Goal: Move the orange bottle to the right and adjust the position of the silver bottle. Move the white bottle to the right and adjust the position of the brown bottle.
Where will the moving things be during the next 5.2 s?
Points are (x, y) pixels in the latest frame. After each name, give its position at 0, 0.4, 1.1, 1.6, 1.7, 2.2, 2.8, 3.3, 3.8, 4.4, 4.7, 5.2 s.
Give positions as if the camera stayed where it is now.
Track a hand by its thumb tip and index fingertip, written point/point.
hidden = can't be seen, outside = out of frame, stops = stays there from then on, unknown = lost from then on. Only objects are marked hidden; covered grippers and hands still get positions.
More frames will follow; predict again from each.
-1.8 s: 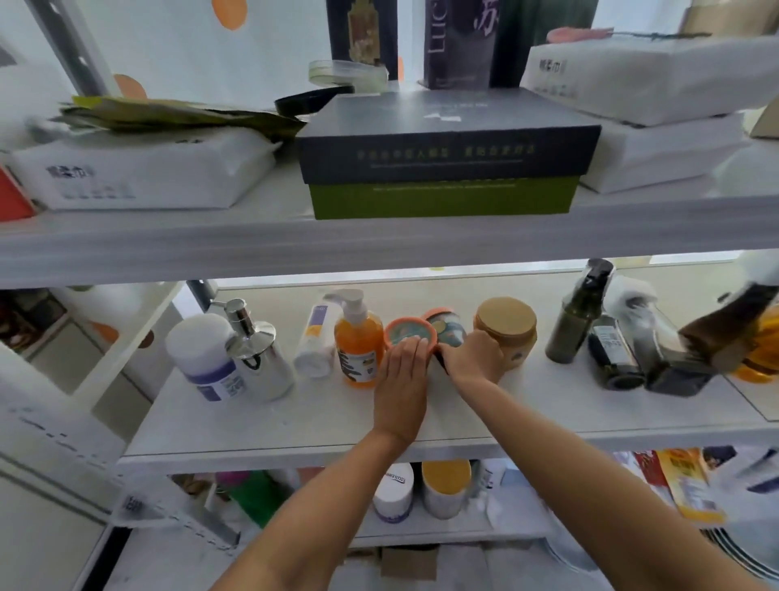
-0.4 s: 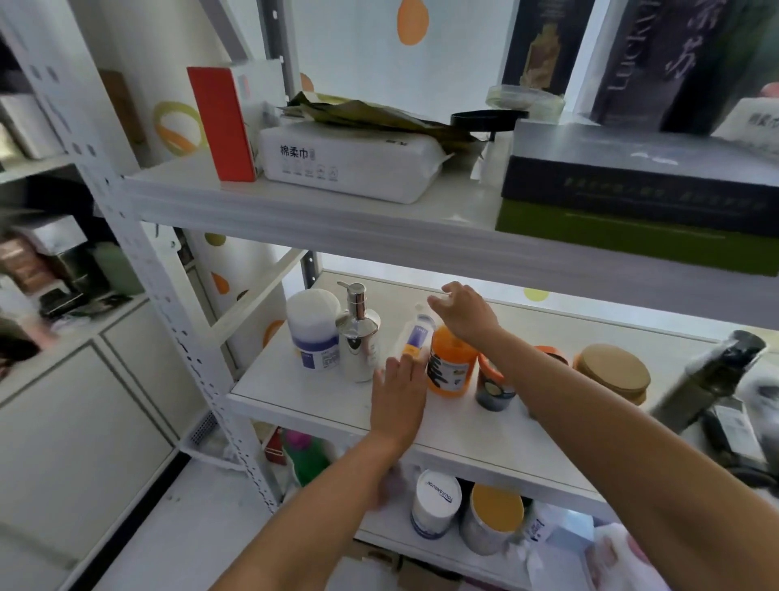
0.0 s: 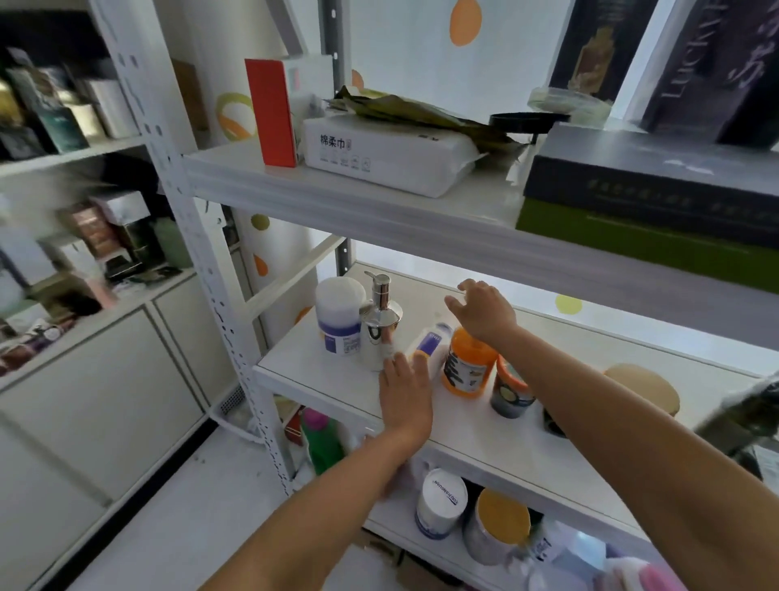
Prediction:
white pump bottle with blue and orange label: (430, 349) (419, 368) (382, 384) (372, 376) (368, 368) (386, 336) (397, 327) (381, 348) (381, 348) hidden hidden hidden
silver pump bottle: (380, 331) (380, 331) (391, 326) (430, 332) (433, 335) (427, 340) (425, 341) (433, 344) (433, 344) hidden hidden hidden
left hand: (430, 380)/(418, 351) (431, 399)/(390, 374) (375, 422)/(353, 381) (372, 410)/(346, 378) (372, 401)/(343, 375) (394, 370)/(359, 347) (401, 353)/(364, 325) (544, 488)/(531, 392) outside/(770, 488) outside outside unknown
right hand: (449, 292)/(463, 283) (400, 308)/(408, 271) (391, 306)/(402, 280) (424, 306)/(438, 277) (430, 309)/(443, 282) (429, 316)/(439, 297) (428, 316)/(445, 266) (587, 483)/(626, 388) outside outside outside unknown

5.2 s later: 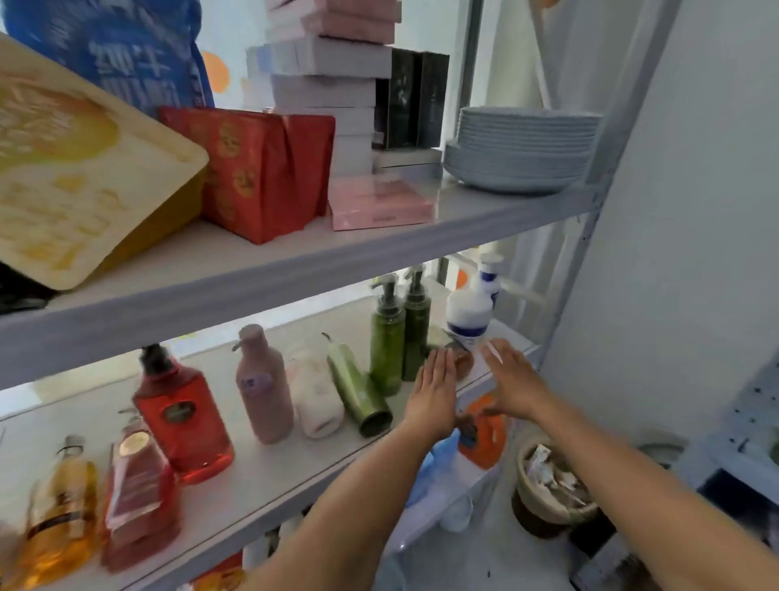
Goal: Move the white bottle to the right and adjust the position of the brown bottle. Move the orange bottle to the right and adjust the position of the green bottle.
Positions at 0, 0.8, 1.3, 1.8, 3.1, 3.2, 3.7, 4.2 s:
amber bottle with white pump: (455, 357) (455, 357) (455, 357) (453, 356) (433, 342) (433, 337) (433, 322) (443, 323)
left hand: (475, 414)/(444, 346) (467, 315)/(459, 281) (469, 312)/(461, 280) (454, 317)/(447, 318) (464, 346)/(437, 359) (466, 345)/(437, 355) (460, 349)/(442, 354) (430, 358)/(418, 367)
right hand: (470, 406)/(483, 334) (486, 270)/(474, 253) (491, 277)/(487, 268) (447, 279)/(434, 261) (417, 296)/(411, 292) (421, 290)/(410, 284) (445, 282)/(425, 275) (446, 286)/(425, 279)

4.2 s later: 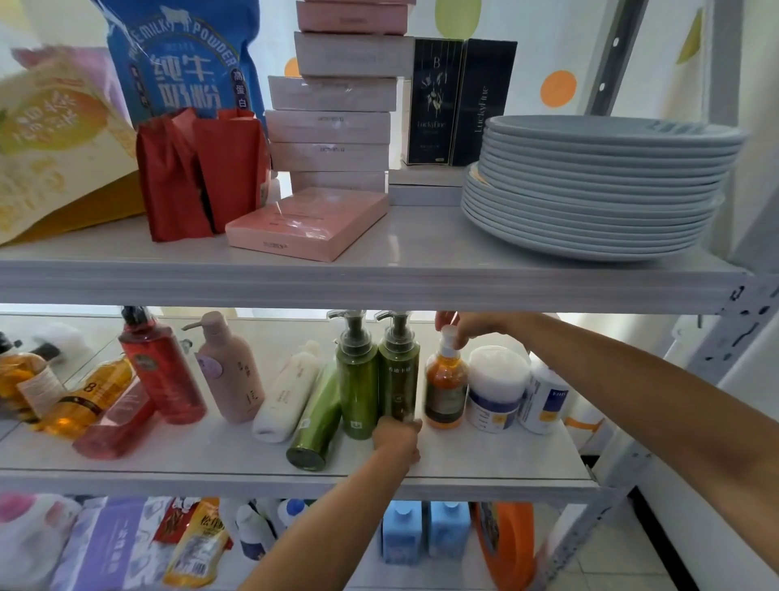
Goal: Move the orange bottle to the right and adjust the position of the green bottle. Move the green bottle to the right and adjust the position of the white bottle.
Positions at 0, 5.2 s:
left hand: (420, 421)/(407, 424) (374, 399)/(354, 371)
right hand: (454, 346)/(437, 327) (381, 352)/(386, 315)

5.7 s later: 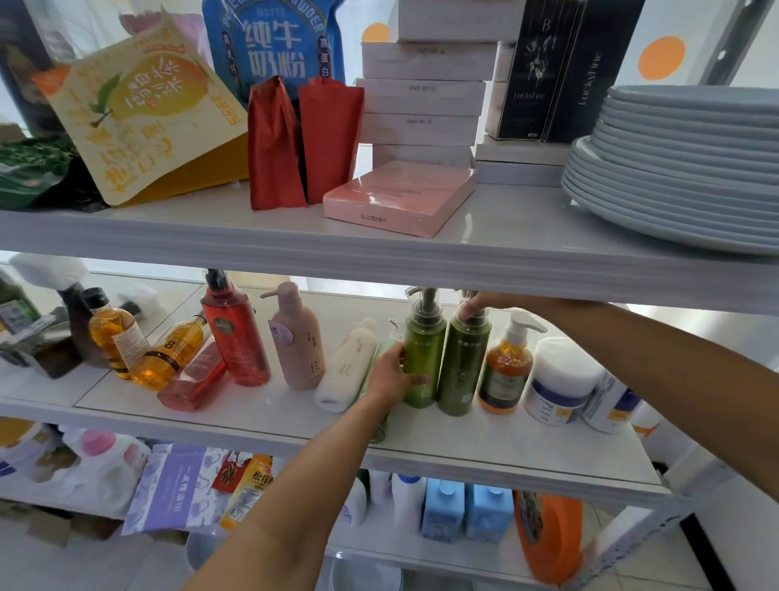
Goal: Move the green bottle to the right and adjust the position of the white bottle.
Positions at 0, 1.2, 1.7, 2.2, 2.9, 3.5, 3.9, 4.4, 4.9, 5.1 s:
olive green pump bottle: (377, 372) hidden (371, 350) (358, 363) (351, 370) (356, 376) (355, 382) (350, 375) (359, 380) (359, 381)

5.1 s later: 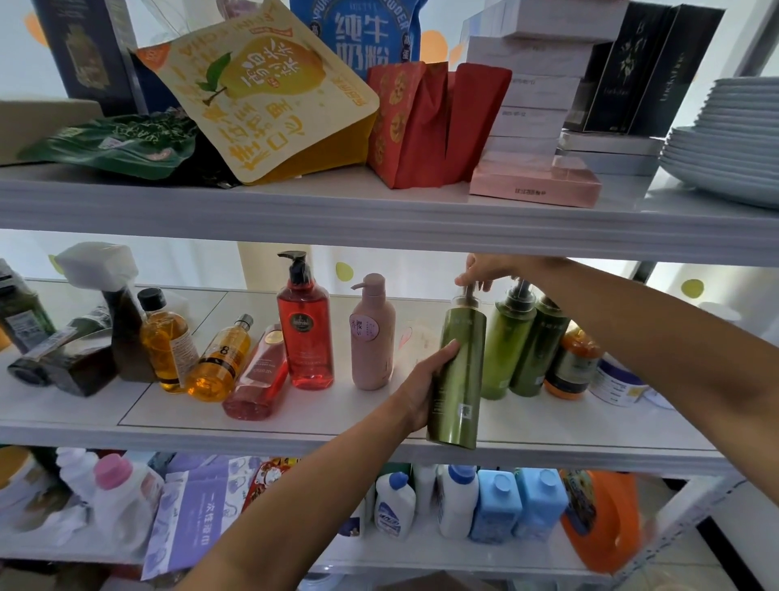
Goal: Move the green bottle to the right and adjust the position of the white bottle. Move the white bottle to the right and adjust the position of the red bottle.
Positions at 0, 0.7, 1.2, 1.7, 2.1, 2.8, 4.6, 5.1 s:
olive green pump bottle: (458, 369) (455, 350) (460, 346) (458, 350) (460, 342) stops
cream pump bottle with pink sticker: (415, 345) (415, 345) (415, 345) (415, 345) (412, 366) (410, 351) (399, 348) (393, 349)
left hand: (460, 350)/(475, 366) (465, 358)/(449, 333) (470, 362)/(453, 335) (441, 386)/(424, 345) (418, 393)/(400, 378) (400, 377)/(396, 385) (407, 372)/(393, 371) (415, 372)/(403, 379)
right hand: (453, 280)/(468, 288) (456, 272)/(457, 253) (466, 300)/(467, 249) (444, 299)/(461, 253) (397, 302)/(404, 267) (392, 358)/(406, 357) (407, 341)/(411, 343) (418, 359)/(420, 349)

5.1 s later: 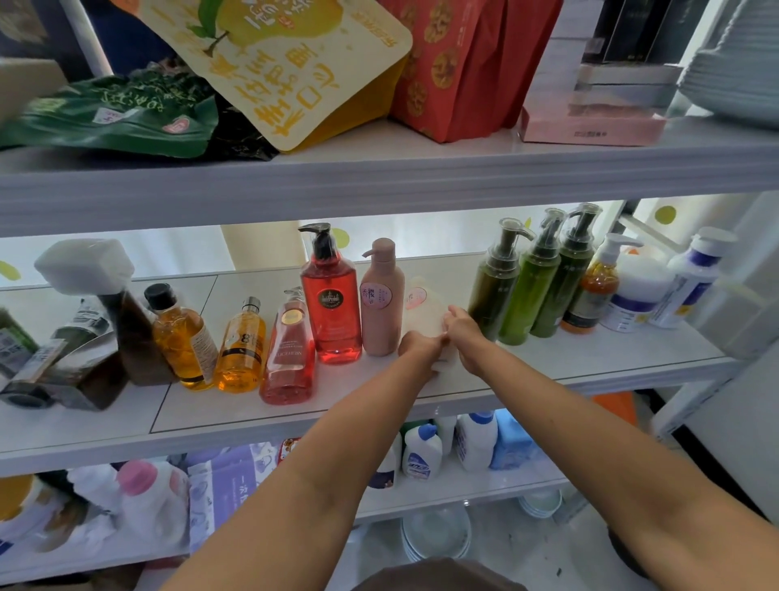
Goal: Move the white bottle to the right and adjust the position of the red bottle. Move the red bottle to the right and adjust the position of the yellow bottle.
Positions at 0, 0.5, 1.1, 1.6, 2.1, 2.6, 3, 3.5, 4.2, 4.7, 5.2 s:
cream pump bottle with pink sticker: (424, 312) (426, 306) (433, 298) (440, 299) stops
red pump bottle: (288, 356) (288, 356) (288, 356) (288, 356) (288, 356) (288, 356) (289, 346) (283, 356) (281, 340) (278, 319) (282, 311)
left hand: (448, 331)/(434, 339) (446, 342)/(429, 338) (436, 344)/(414, 337) (421, 336)/(416, 329) (391, 403)/(385, 392) (287, 398)/(253, 347) (268, 380)/(258, 327) (279, 388)/(257, 325) (284, 375)/(269, 325) (281, 314)/(256, 291) (284, 314)/(267, 280)
right hand: (450, 318)/(446, 308) (431, 337)/(442, 325) (443, 338)/(452, 321) (441, 331)/(449, 315) (421, 387)/(418, 360) (276, 421)/(296, 371) (270, 373)/(297, 365) (268, 380)/(286, 382) (283, 383)/(282, 369) (282, 373)/(302, 347) (282, 353)/(310, 358)

